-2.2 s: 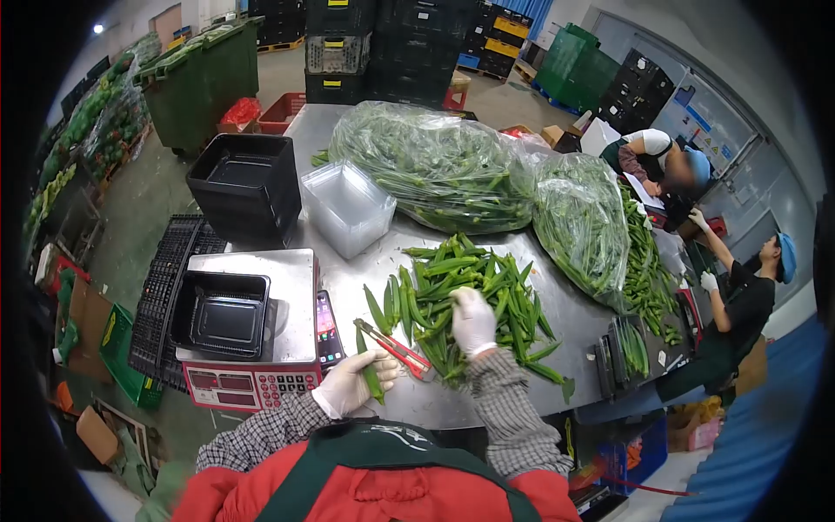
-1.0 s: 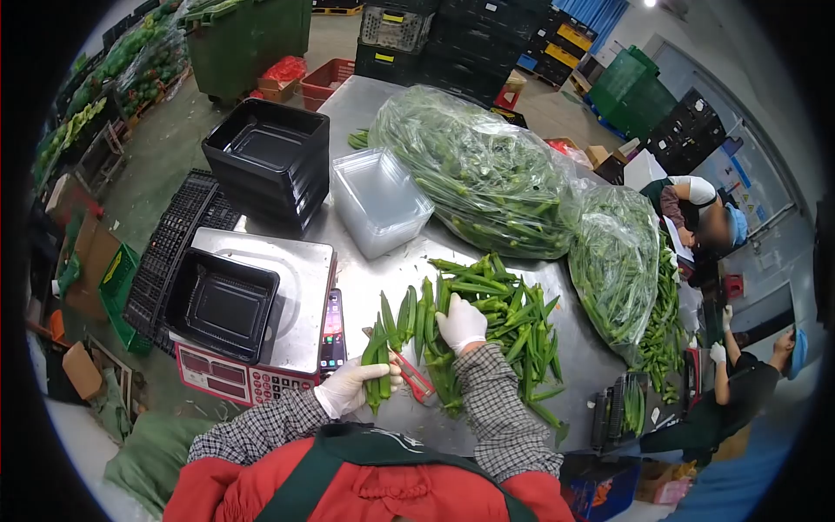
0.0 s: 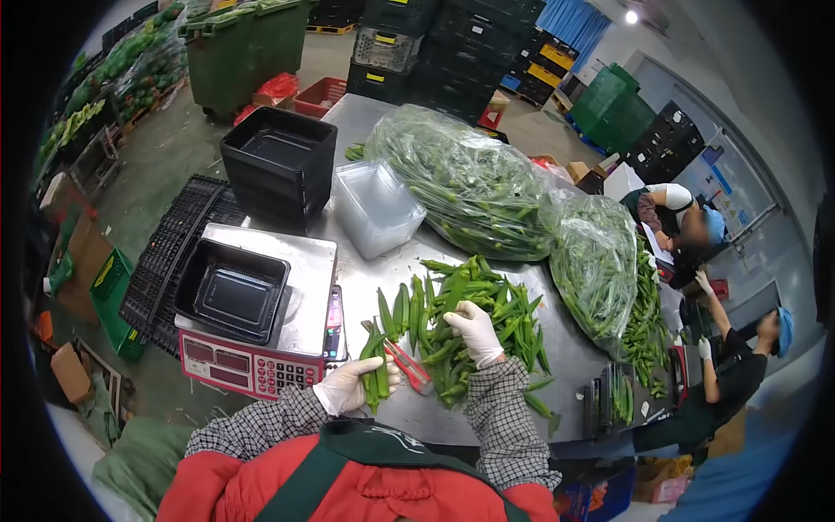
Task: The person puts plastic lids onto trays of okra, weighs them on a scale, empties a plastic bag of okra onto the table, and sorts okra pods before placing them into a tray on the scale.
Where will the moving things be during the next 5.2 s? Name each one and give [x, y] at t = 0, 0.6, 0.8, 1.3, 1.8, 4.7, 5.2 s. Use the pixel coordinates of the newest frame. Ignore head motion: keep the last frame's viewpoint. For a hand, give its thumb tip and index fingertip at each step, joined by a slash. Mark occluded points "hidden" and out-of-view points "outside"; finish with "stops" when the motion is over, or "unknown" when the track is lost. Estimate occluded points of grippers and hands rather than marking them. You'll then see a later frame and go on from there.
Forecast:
bunch of okra pods: [374, 369] [388, 376] [379, 365] [375, 358] [386, 354] [240, 280] [240, 280]
left hand: [377, 360]/[391, 360] [387, 368]/[409, 370] [381, 367]/[400, 359] [381, 355]/[397, 352] [394, 367]/[404, 358] unknown
right hand: [446, 315]/[447, 310] [415, 353]/[406, 345] [461, 306]/[454, 290] [487, 301]/[487, 295] [410, 362]/[412, 359] unknown

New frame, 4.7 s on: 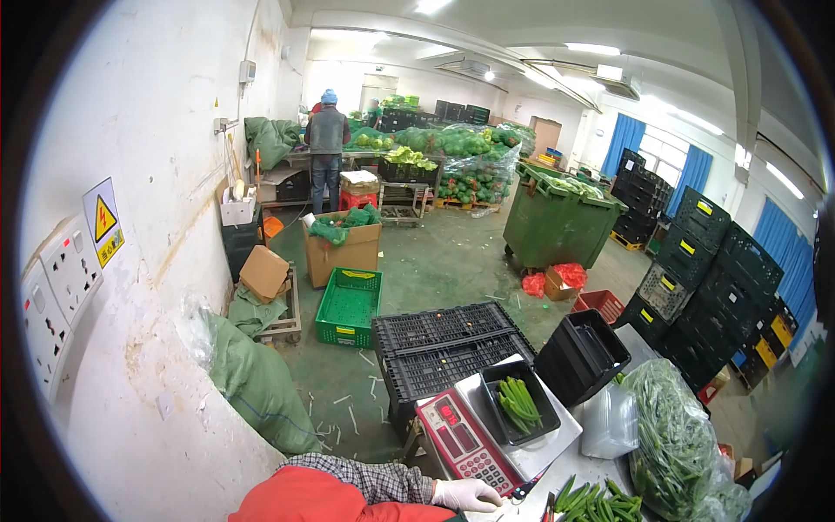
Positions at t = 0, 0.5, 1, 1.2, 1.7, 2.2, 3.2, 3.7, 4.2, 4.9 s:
red utility knife: [549, 509] [549, 509] [563, 519] outside outside outside outside stops
bunch of okra pods: hidden hidden hidden hidden hidden hidden hidden [565, 487] [576, 511] outside

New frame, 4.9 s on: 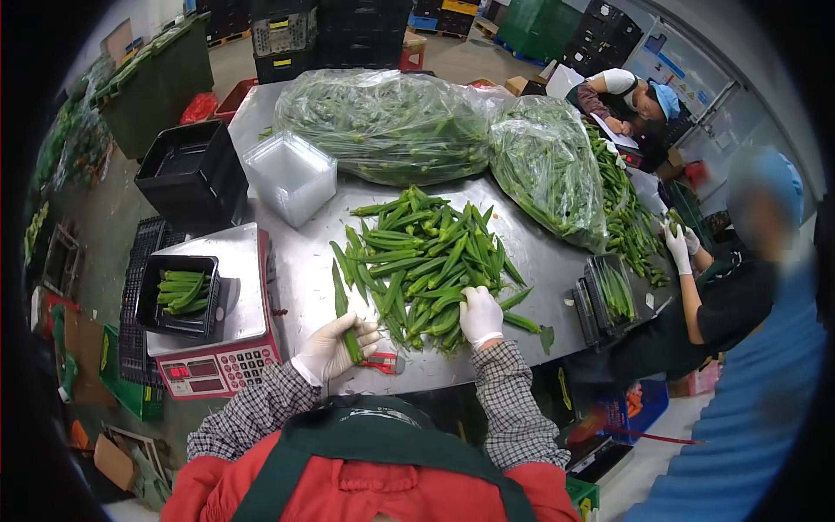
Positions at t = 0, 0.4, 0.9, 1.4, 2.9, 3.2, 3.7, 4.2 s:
bunch of okra pods: [347, 324] [393, 334] [375, 313] [372, 315] [339, 315] [354, 314] [338, 315] [312, 306]
left hand: [346, 312]/[359, 321] [393, 320]/[410, 321] [378, 299]/[388, 291] [383, 302]/[389, 289] [336, 296]/[341, 292] [350, 297]/[358, 295] [334, 303]/[346, 295] [330, 313]/[316, 280]
right hand: [465, 303]/[466, 293] [457, 301]/[460, 282] [539, 247]/[536, 245] [419, 241]/[417, 231] [410, 250]/[413, 244] [379, 299]/[378, 294] [398, 255]/[395, 250] [393, 275]/[384, 247]

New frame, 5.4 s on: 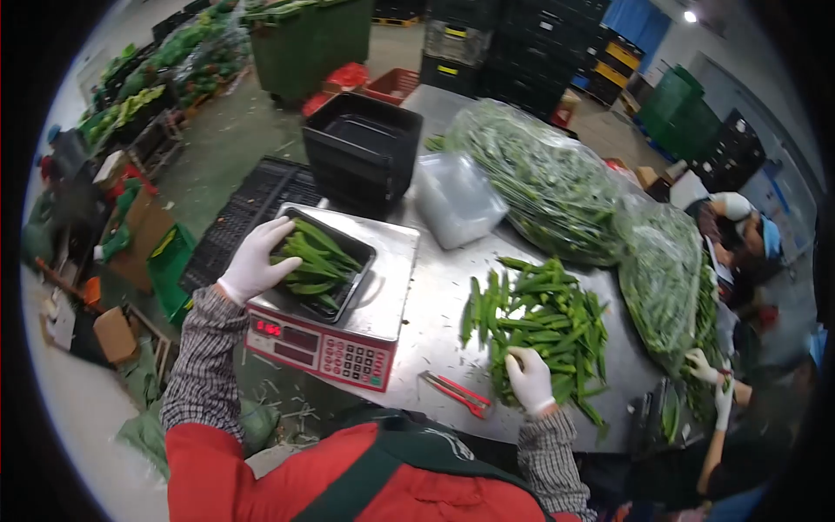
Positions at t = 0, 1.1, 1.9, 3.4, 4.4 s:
bunch of okra pods: hidden [442, 328] [447, 326] [270, 263] [303, 258]
left hand: [295, 262]/[291, 224] [445, 342]/[450, 337] [443, 324]/[456, 326] [260, 236]/[265, 195] [266, 239]/[267, 223]
right hand: [510, 358]/[512, 351] [484, 324]/[493, 322] [492, 286]/[491, 274] [454, 364]/[452, 356] [483, 320]/[486, 314]

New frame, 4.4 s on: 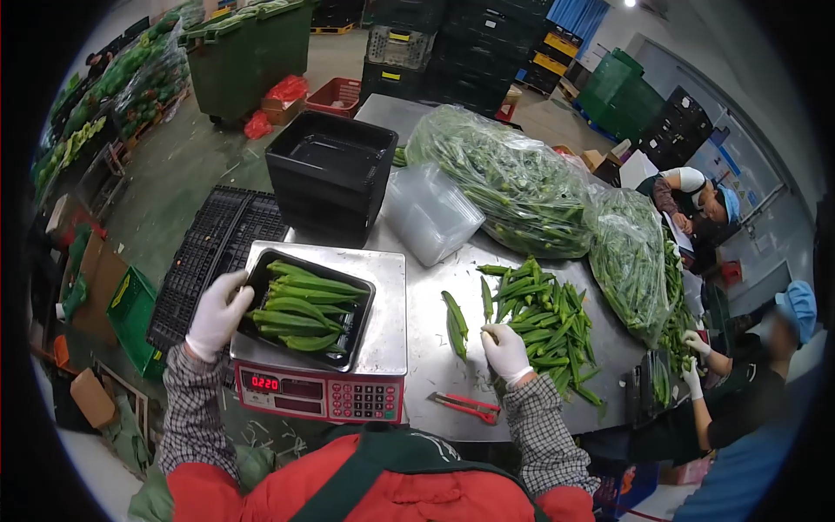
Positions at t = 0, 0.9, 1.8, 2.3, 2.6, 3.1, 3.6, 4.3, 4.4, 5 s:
black plastic tray: [305, 311] [305, 311] [305, 311] [305, 311] [305, 311] [324, 307] [325, 310] [333, 316] [339, 320] [345, 323]
clear plastic lid: [431, 209] [429, 202] [357, 221] [332, 305] [329, 306] [327, 304] [326, 308] [334, 312] [339, 316] [347, 319]
left hand: [249, 291]/[246, 271] [241, 294]/[240, 283] [258, 304]/[248, 257] [273, 308]/[265, 284] [269, 310]/[262, 292] [269, 312]/[270, 295] [269, 274]/[274, 285] [279, 265]/[275, 250] [293, 283]/[281, 242] [341, 359]/[327, 272]
right hand: [484, 334]/[484, 328] [430, 224]/[433, 228] [467, 220]/[463, 232] [371, 244]/[379, 246] [367, 245]/[375, 247] [365, 248]/[367, 249] [344, 275]/[353, 268] [365, 251]/[365, 262] [361, 252]/[364, 265] [372, 242]/[373, 265]

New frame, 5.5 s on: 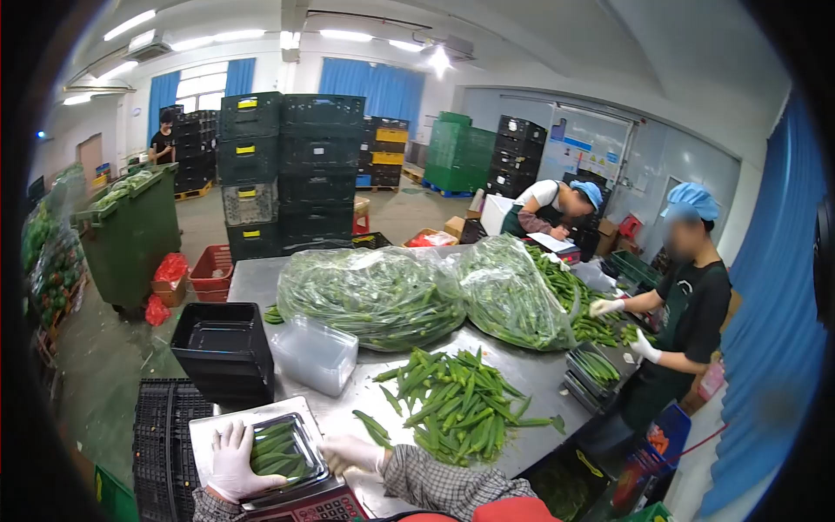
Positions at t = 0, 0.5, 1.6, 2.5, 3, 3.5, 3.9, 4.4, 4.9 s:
black plastic tray: [275, 459] [280, 456] [276, 458] [567, 399] stops
black plastic tray: hidden hidden hidden [299, 336] [235, 337] [248, 349] [283, 435] stops
clear plastic lid: [277, 457] [279, 452] [274, 455] [567, 397] stops
pile of loose okra: [451, 401] [451, 401] [451, 401] [451, 401] [451, 401] [451, 401] [451, 401] [440, 409] [428, 412]
left hand: [285, 486]/[244, 430] [285, 484]/[245, 428] [246, 506]/[251, 498] [378, 386]/[371, 372] [250, 337]/[240, 341] [271, 378]/[258, 382] [337, 449]/[316, 435] [400, 443]/[383, 429] [406, 429]/[388, 418]
right hand: [314, 440]/[316, 452] [324, 473]/[321, 468] [316, 455]/[312, 448] [580, 418]/[579, 418] [571, 424]/[576, 415] [524, 426]/[522, 418] [517, 390]/[516, 384] [449, 380]/[452, 368] [413, 354]/[409, 347]

